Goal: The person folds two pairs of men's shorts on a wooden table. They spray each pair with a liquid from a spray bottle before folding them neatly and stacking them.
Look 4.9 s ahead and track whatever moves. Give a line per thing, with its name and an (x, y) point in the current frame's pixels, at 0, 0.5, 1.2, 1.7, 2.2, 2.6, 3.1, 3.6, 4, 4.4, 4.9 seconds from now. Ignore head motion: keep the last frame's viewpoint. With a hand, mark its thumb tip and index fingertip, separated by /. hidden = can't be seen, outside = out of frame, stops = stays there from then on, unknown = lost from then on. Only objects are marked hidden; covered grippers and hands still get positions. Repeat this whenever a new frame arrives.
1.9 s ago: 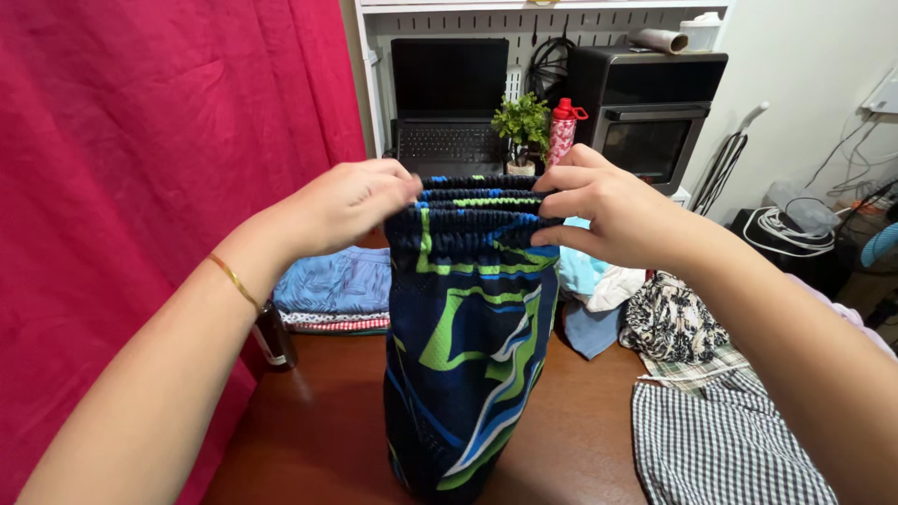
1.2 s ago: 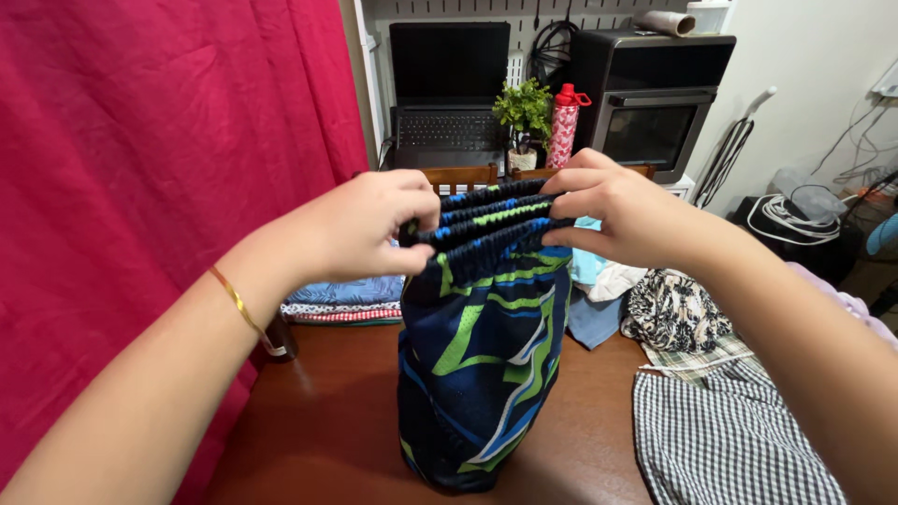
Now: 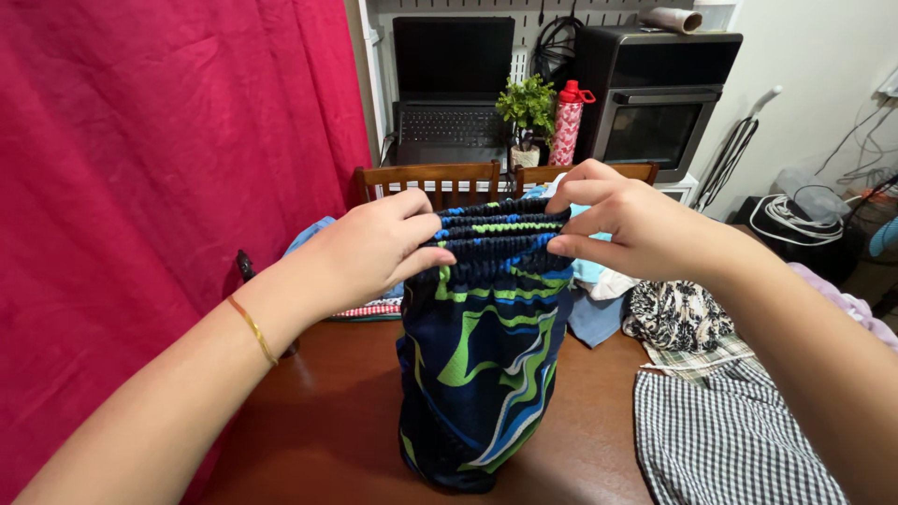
navy shorts with green and blue pattern: (481, 337) (462, 324) (452, 339) (489, 274) (505, 291) (529, 286) (526, 292) (510, 286) (482, 306) (429, 277) (446, 363)
left hand: (446, 263)/(422, 243) (476, 176)/(484, 151) (427, 237)/(410, 164) (421, 350)/(439, 351) (448, 349)/(483, 351) (414, 334)/(442, 335) (503, 358)/(524, 359) (376, 300)/(402, 285) (372, 305)/(379, 272) (313, 261)/(306, 231) (425, 457)/(437, 437)
right hand: (555, 258)/(564, 253) (527, 223)/(512, 114) (532, 252)/(453, 262) (564, 176)/(516, 182) (560, 177)/(512, 183) (622, 192)/(565, 196) (600, 182)/(546, 186) (636, 192)/(577, 195) (601, 245)/(553, 216) (565, 195)/(528, 165) (572, 346)/(563, 316)

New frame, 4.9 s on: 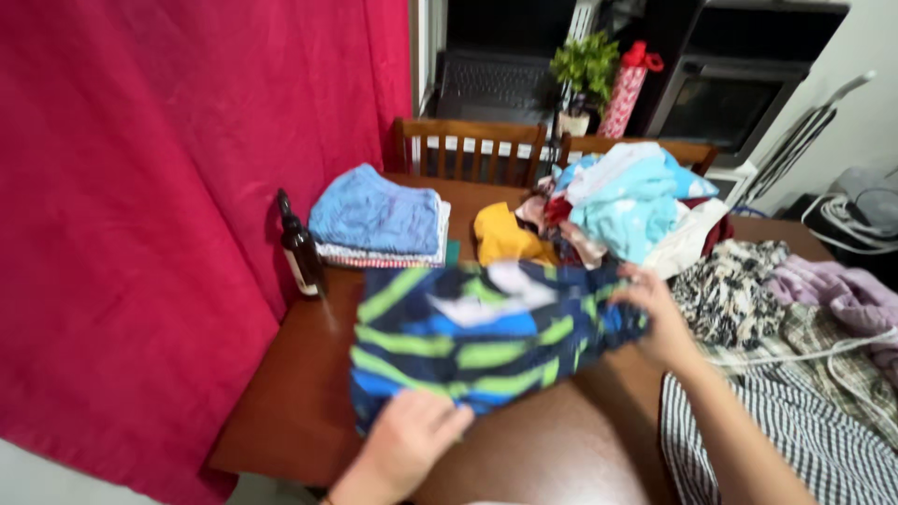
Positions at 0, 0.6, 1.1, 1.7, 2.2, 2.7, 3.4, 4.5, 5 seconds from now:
navy shorts with green and blue pattern: (484, 334) (491, 376) (496, 367) (491, 348) (480, 351) (484, 351) stops
left hand: (457, 427)/(473, 409) (367, 349)/(367, 347) (373, 338)/(372, 326) (394, 294)/(394, 283) (383, 282)/(384, 282) (396, 300)/(391, 295) (385, 311)/(393, 304) (400, 289)/(389, 285) (396, 293)/(394, 286)
right hand: (614, 333)/(612, 302) (598, 325)/(592, 315) (432, 405)/(422, 372) (407, 431)/(399, 412) (403, 485)/(399, 462) (399, 459)/(395, 439) (402, 454)/(407, 440) (390, 493)/(377, 474) (394, 487)/(378, 471)

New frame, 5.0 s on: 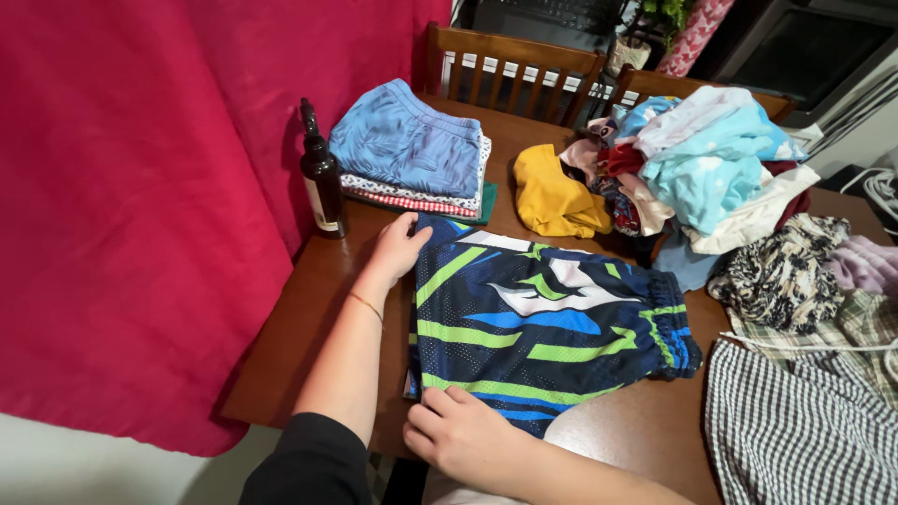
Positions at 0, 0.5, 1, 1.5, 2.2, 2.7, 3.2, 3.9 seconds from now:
navy shorts with green and blue pattern: (540, 320) (553, 320) (557, 331) (556, 334) (542, 334) (542, 330) (554, 339) (551, 343)
left hand: (431, 230)/(429, 222) (436, 228)/(423, 208) (615, 254)/(627, 230) (425, 318)/(413, 313) (408, 393)/(388, 392) (417, 345)/(403, 312) (437, 327)/(438, 309) (504, 417)/(498, 363)
right hand: (430, 453)/(413, 434) (460, 448)/(438, 424) (621, 435)/(606, 409) (619, 367)/(614, 346) (459, 300)/(471, 240) (504, 379)/(503, 368) (512, 445)/(529, 418) (529, 340)/(528, 342)

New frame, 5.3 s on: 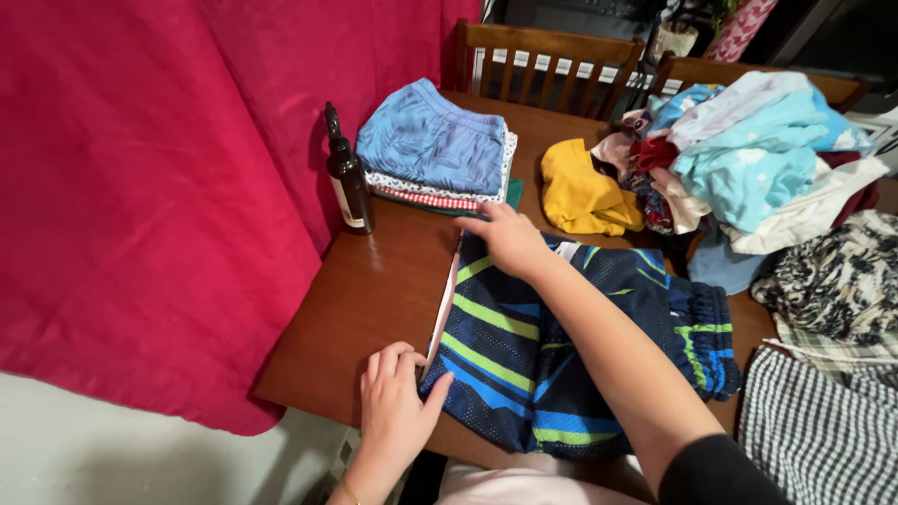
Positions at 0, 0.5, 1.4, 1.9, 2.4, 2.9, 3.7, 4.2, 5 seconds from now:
navy shorts with green and blue pattern: (568, 344) (572, 345) (555, 342) (554, 348) (563, 353) (583, 358) (575, 331) (561, 324) (557, 333)
left hand: (447, 377)/(423, 364) (438, 378)/(417, 380) (520, 330)/(524, 312) (569, 338)/(562, 310) (661, 265)/(668, 256) (632, 253)/(631, 255) (506, 189)/(493, 194) (472, 222)/(467, 210) (482, 247)/(483, 214)
right hand: (491, 236)/(465, 223) (478, 235)/(466, 207) (643, 275)/(654, 251) (665, 309)/(670, 285) (663, 321)/(672, 293) (650, 347)/(679, 289) (488, 440)/(475, 413) (443, 469)/(409, 428) (703, 297)/(720, 299)

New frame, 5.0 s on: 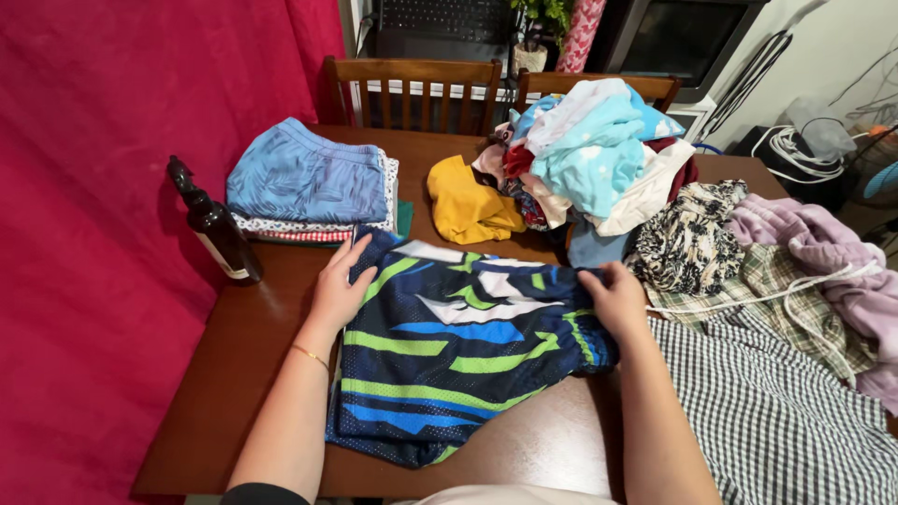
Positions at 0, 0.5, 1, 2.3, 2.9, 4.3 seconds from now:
left hand: (373, 272)/(367, 239) (367, 284)/(361, 255) (363, 414)/(362, 366) (386, 336)/(388, 320) (420, 314)/(415, 282) (344, 460)/(346, 449)
right hand: (582, 276)/(597, 274) (586, 274)/(602, 271) (570, 297)/(568, 271) (433, 475)/(412, 446) (451, 478)/(458, 460) (505, 389)/(515, 324)

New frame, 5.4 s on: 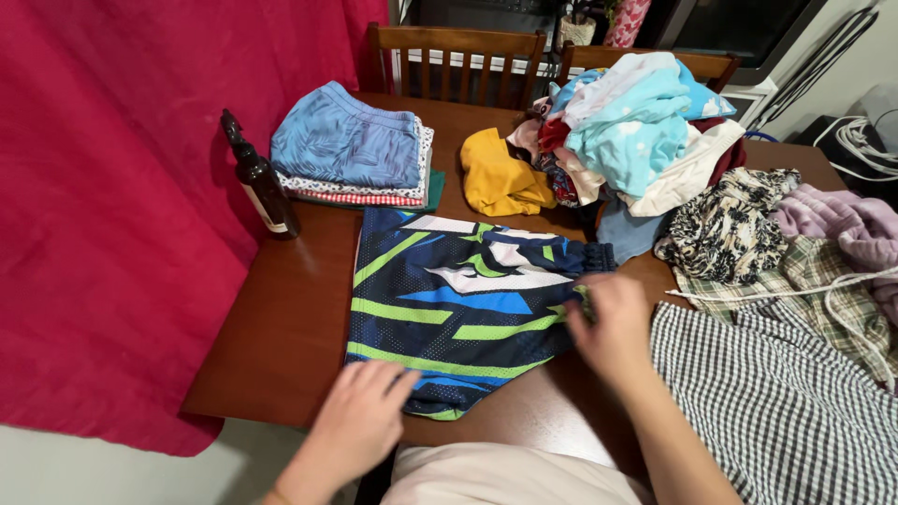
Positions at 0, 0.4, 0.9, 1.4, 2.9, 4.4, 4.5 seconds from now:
navy shorts with green and blue pattern: (470, 306) (478, 305) (482, 290) (475, 296) (462, 301) (479, 276) (477, 277)
left hand: (395, 414)/(413, 374) (349, 389)/(355, 365) (368, 319)/(359, 320) (365, 324)/(349, 317) (344, 281)/(314, 267) (407, 281)/(391, 250) (405, 283)/(397, 250)
right hand: (572, 307)/(582, 288) (485, 407)/(477, 386) (497, 322)/(499, 316) (486, 325)/(499, 316) (402, 382)/(409, 352) (550, 250)/(541, 253) (551, 268)/(565, 249)

